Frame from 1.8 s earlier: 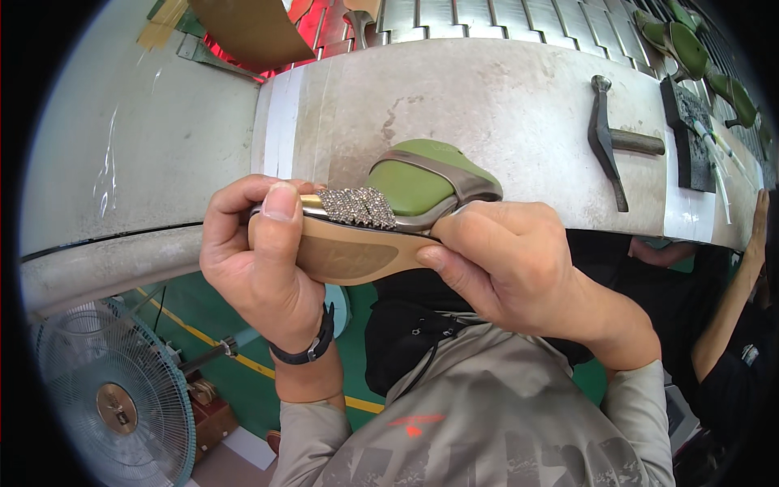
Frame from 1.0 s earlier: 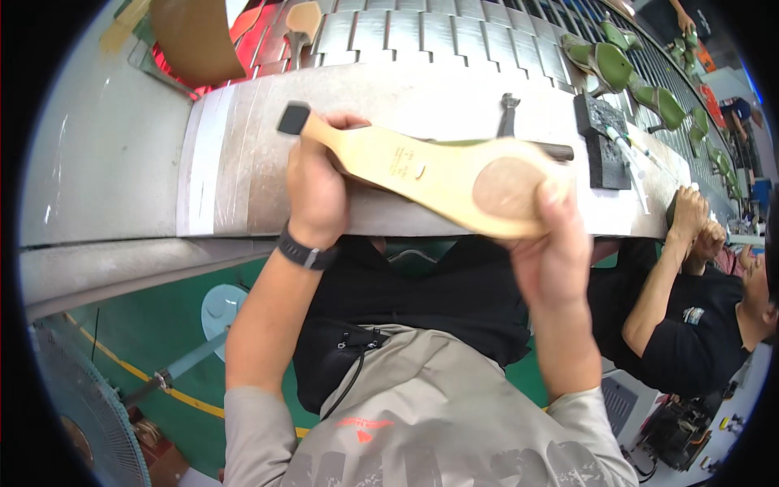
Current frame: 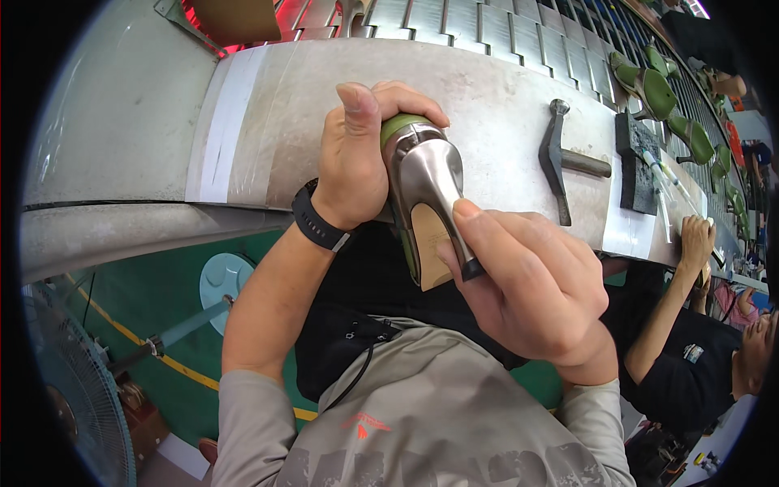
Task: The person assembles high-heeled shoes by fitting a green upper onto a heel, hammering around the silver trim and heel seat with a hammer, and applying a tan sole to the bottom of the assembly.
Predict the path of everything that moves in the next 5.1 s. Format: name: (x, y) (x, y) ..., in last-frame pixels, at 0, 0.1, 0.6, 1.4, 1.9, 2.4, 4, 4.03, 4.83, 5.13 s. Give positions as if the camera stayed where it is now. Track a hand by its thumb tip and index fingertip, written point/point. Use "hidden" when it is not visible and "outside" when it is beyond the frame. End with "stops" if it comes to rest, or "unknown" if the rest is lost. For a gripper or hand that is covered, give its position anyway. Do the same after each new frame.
high-heeled shoe on green last: (424, 201) (422, 202) (425, 190) (444, 159) stops
left hand: (343, 81)/(444, 122) (336, 82)/(444, 123) (350, 46)/(451, 101) (462, 42)/(469, 68) (468, 43)/(480, 71) (454, 31)/(477, 69) (458, 39)/(463, 64) (465, 42)/(467, 61) (422, 218)/(410, 139) (424, 210)/(409, 134)
right hand: (450, 239)/(470, 199) (449, 232)/(465, 194) (449, 191)/(455, 149) (448, 105)/(469, 82) (431, 106)/(453, 118) (429, 118)/(451, 122) (442, 169)/(453, 121) (442, 153)/(449, 114) (443, 191)/(457, 114) (459, 177)/(467, 114)

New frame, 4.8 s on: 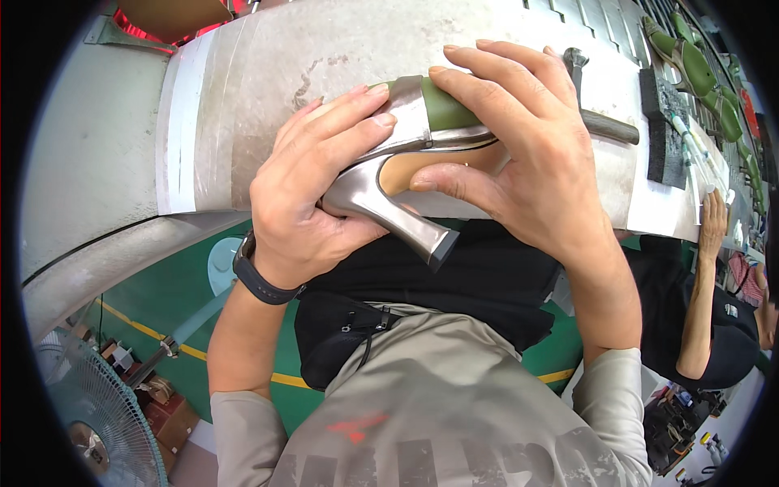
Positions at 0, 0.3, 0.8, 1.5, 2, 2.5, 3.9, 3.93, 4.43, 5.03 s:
high-heeled shoe on green last: (426, 136) (428, 129) (397, 73) (393, 62) (397, 58) (453, 83) (476, 108) (476, 109) (457, 110) (461, 111)
left hand: (414, 207)/(386, 111) (415, 198)/(384, 105) outside/(383, 17) outside/(415, 33) outside/(418, 39) outside/(455, 38) (505, 86)/(468, 31) (509, 90)/(467, 34) (451, 109)/(470, 53) (467, 120)/(472, 67)
right hand: (438, 171)/(447, 71) (458, 152)/(461, 70) outside/(481, 39) (613, 47)/(553, 134) (494, 25)/(522, 109) (462, 121)/(457, 116) (487, 127)/(463, 125) (486, 130)/(464, 127) (475, 126)/(452, 130) (472, 127)/(452, 138)

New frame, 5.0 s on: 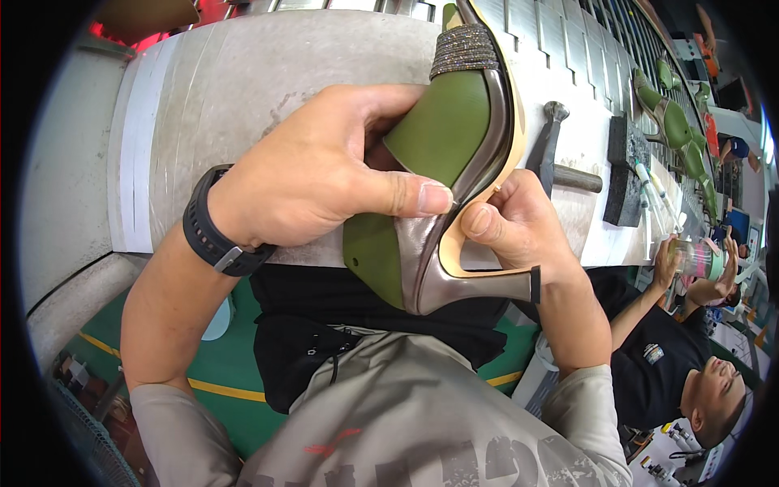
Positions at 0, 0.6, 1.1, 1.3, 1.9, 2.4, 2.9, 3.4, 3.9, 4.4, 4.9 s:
high-heeled shoe on green last: (446, 178) (446, 178) (427, 186) (423, 183) (437, 178) (452, 169) (466, 170) (470, 171) (467, 173) (461, 182) (463, 180)
cobbler's hammer: (550, 170) (550, 170) (550, 170) (550, 170) (550, 170) (568, 210) (633, 154) (622, 170) (620, 103) (612, 216) (568, 268)
left hand: (460, 206)/(459, 122) (466, 202)/(465, 127) (427, 215)/(456, 102) (432, 204)/(449, 103) (437, 194)/(461, 105) (468, 185)/(505, 65) (465, 194)/(513, 74) (460, 204)/(508, 76) (462, 199)/(518, 73) (464, 193)/(521, 68) (469, 195)/(522, 66)
right hand: (459, 203)/(427, 194) (445, 222)/(427, 181) (504, 206)/(546, 139) (483, 203)/(514, 102) (511, 170)/(547, 107) (545, 180)/(544, 145) (596, 138)/(569, 118) (596, 159)/(571, 142) (596, 70)/(566, 67) (562, 183)/(579, 146) (518, 236)/(549, 201)

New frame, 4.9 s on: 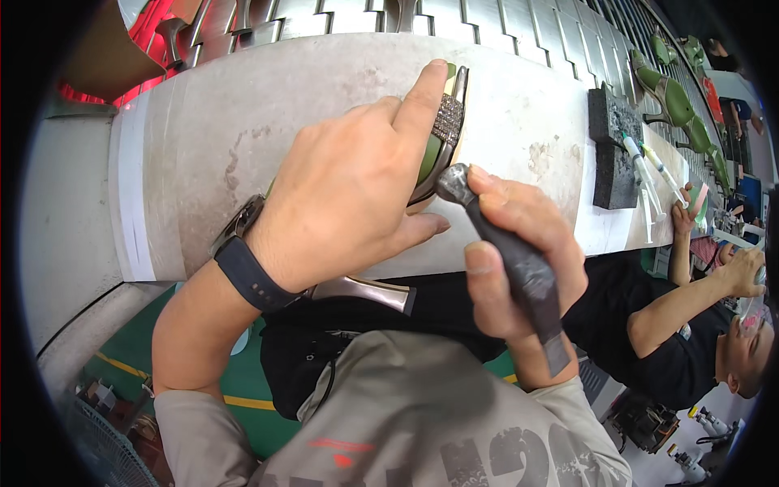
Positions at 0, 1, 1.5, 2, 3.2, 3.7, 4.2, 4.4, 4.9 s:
high-heeled shoe on green last: (408, 185) (378, 195) (375, 199) (379, 190) (392, 101) (405, 255) (341, 325) (318, 236) (326, 213)
cobbler's hammer: (517, 265) (435, 308) (477, 330) (429, 317) (538, 105) (613, 470) (619, 466) (517, 338) (517, 263)
left hand: (425, 198)/(446, 57) (399, 174)/(399, 125) (401, 162)/(397, 119) (405, 156)/(400, 117) (442, 133)/outside (530, 273)/(579, 159) (461, 346)/(461, 305) (422, 299)/(362, 240) (411, 273)/(350, 233)
right hand: (466, 235)/(490, 194) (390, 290)/(410, 246) (419, 305)/(452, 256) (382, 281)/(389, 251) (515, 71)/(498, 69) outside/(605, 454) outside/(585, 412) (459, 341)/(454, 303) (494, 264)/(478, 223)

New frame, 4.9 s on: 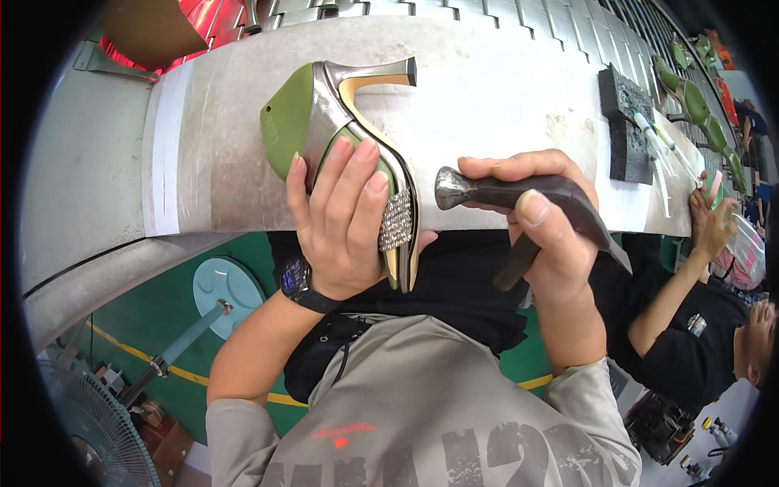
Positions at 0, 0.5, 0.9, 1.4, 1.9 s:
cobbler's hammer: (538, 201) (519, 222) (504, 290) (589, 248) (641, 217)
left hand: (434, 230)/(379, 166) (410, 211)/(382, 170) (394, 203)/(386, 170) unknown
right hand: (516, 197)/(499, 162) (471, 249)/(466, 198) (446, 300)/(446, 242) (641, 274)/(593, 199) (706, 267)/(671, 149)

